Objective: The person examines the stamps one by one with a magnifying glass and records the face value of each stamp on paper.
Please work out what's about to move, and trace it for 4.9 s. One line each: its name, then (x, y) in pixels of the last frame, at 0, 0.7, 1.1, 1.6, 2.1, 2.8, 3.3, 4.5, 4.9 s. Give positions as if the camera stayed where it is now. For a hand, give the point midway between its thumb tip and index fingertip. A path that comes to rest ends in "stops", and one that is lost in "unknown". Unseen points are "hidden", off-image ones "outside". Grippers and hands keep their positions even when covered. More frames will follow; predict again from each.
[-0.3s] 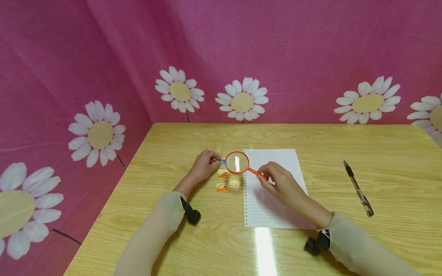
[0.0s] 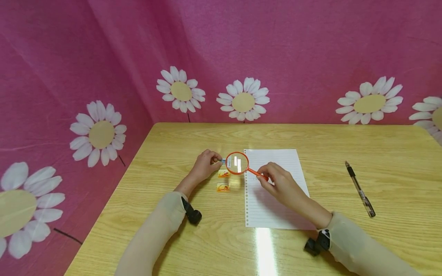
orange-red magnifying glass: (245, 167) (243, 167) (242, 166) (242, 167) (242, 167) (247, 166) (260, 166) (295, 166) (309, 167)
right hand: (259, 175) (258, 173) (257, 173) (257, 172) (257, 172) (262, 172) (275, 173) (308, 176) (322, 177)

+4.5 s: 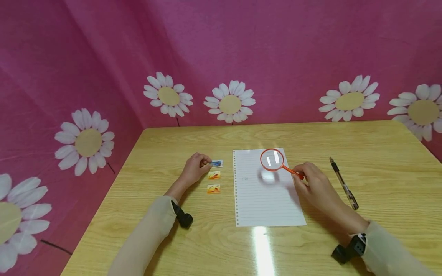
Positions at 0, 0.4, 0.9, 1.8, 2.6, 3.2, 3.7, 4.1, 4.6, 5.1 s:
orange-red magnifying glass: (280, 164) (294, 164) (311, 165) (320, 168) (321, 174) (317, 177) stops
left hand: (214, 163) (215, 163) (215, 163) (215, 163) (215, 163) (215, 163) (215, 163) (214, 162) (217, 171) (224, 185)
right hand: (293, 173) (306, 173) (322, 175) (330, 177) (328, 183) (323, 191) (321, 192) (325, 184) (328, 177) (329, 170)

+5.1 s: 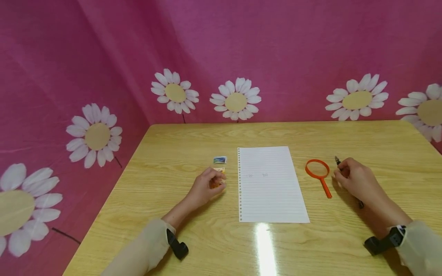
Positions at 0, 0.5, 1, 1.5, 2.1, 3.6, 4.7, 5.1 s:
black pen: (349, 182) (349, 182) (346, 181) (346, 180) (342, 180) (351, 161) (334, 160) (322, 159)
left hand: (228, 181) (235, 193) (242, 203) stops
right hand: (334, 169) (336, 163) (336, 164) (337, 164) (335, 160) (347, 155) (333, 166) (322, 167)

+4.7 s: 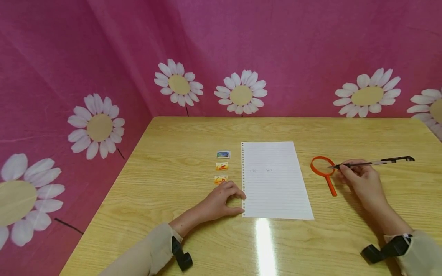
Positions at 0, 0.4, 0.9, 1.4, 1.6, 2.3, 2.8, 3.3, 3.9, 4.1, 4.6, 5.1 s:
black pen: (372, 163) (360, 162) (348, 160) (334, 159) (328, 159) (314, 157) stops
right hand: (339, 164) (328, 165) (319, 164) (307, 163) (302, 163) (293, 163) stops

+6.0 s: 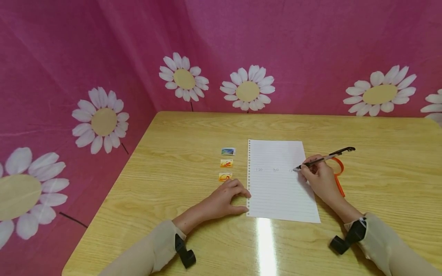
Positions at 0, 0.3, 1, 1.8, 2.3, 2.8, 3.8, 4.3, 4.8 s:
black pen: (324, 159) (323, 158) (324, 158) (322, 159) (325, 159) (327, 159) (349, 166) (369, 170) (394, 173)
right hand: (301, 164) (301, 164) (302, 164) (301, 164) (301, 163) (302, 162) (318, 164) (335, 165) (356, 166)

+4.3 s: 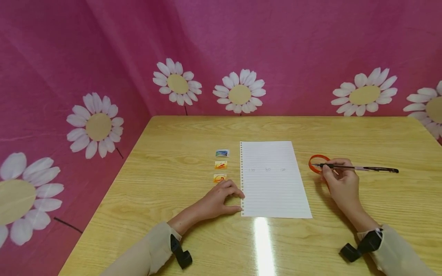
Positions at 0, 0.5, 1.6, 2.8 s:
black pen: (355, 167) (379, 169) (387, 174) (362, 181)
right hand: (324, 163) (343, 163) (356, 164) (354, 162)

